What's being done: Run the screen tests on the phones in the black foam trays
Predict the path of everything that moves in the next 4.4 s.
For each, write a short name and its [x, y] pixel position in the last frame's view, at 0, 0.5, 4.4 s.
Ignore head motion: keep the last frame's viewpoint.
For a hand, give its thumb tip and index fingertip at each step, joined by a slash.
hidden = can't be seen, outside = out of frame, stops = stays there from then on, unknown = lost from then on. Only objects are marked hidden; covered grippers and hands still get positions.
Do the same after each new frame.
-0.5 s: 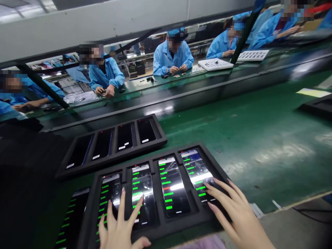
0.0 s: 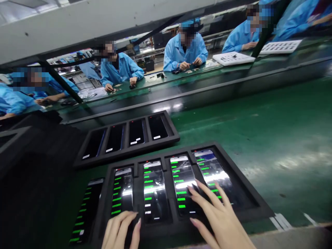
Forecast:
right hand: [197, 212]/[192, 194] [145, 219]/[144, 197] [256, 201]/[243, 186]

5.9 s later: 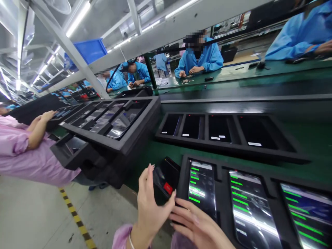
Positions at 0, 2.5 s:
left hand: [166, 186]/[149, 166] [211, 233]/[225, 209]
right hand: [194, 212]/[176, 200] outside

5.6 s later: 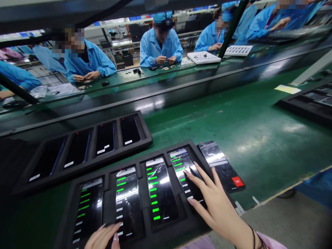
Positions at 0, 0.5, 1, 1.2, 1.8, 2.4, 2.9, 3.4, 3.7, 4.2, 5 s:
black smartphone: [89, 211] [89, 211] [89, 211] [89, 211] [89, 211] [89, 211] [89, 211] [84, 213] [84, 212] [85, 219] [85, 219]
right hand: [190, 195]/[186, 174] [167, 209]/[163, 184] [141, 222]/[138, 195] [118, 221]/[118, 194] [129, 220]/[128, 192] [120, 222]/[119, 194] [156, 203]/[156, 183] [141, 213]/[139, 192] [137, 202]/[135, 188] [136, 206]/[135, 185] [187, 187]/[183, 170]

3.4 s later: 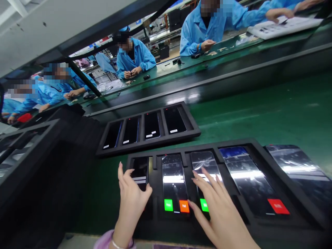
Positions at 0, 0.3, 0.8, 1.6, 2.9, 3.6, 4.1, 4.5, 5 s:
black smartphone: [303, 176] [303, 176] [303, 176] [303, 176] [303, 176] [314, 180] [308, 179] [296, 173] [297, 159]
black smartphone: [210, 181] [210, 181] [210, 181] [218, 187] [214, 185] stops
black smartphone: [252, 180] [252, 180] [252, 180] [252, 180] [265, 175] [257, 181] stops
left hand: [144, 180]/[134, 170] [144, 180]/[135, 169] [158, 187]/[154, 178] [201, 188]/[197, 184] [209, 195]/[201, 192] [202, 195]/[200, 190] [205, 197]/[201, 191] stops
right hand: [194, 201]/[191, 181] [189, 190]/[186, 177] [191, 193]/[191, 173] [254, 194]/[248, 174] [285, 224]/[256, 199] [325, 193]/[322, 168] [297, 179]/[303, 142] [300, 177]/[320, 143] [312, 178]/[304, 134]

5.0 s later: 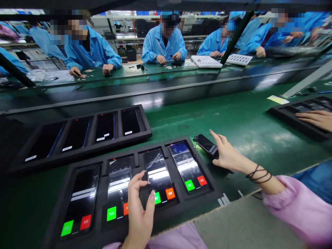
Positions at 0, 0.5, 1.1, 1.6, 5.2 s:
black smartphone: [209, 147] [211, 158] stops
left hand: [149, 190]/[147, 185] [174, 205]/[178, 196] [123, 234]/[128, 231] outside/[67, 248] [119, 241]/[115, 198]
right hand: [214, 158]/[210, 131] [218, 169]/[223, 152] [167, 230]/[160, 204] outside/[101, 221] unknown

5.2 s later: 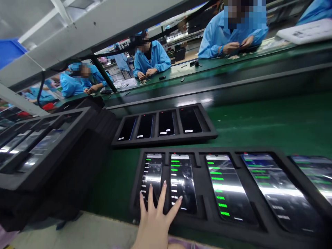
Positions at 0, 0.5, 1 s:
left hand: [180, 235]/[179, 193] [178, 202]/[177, 175] outside/[241, 210]

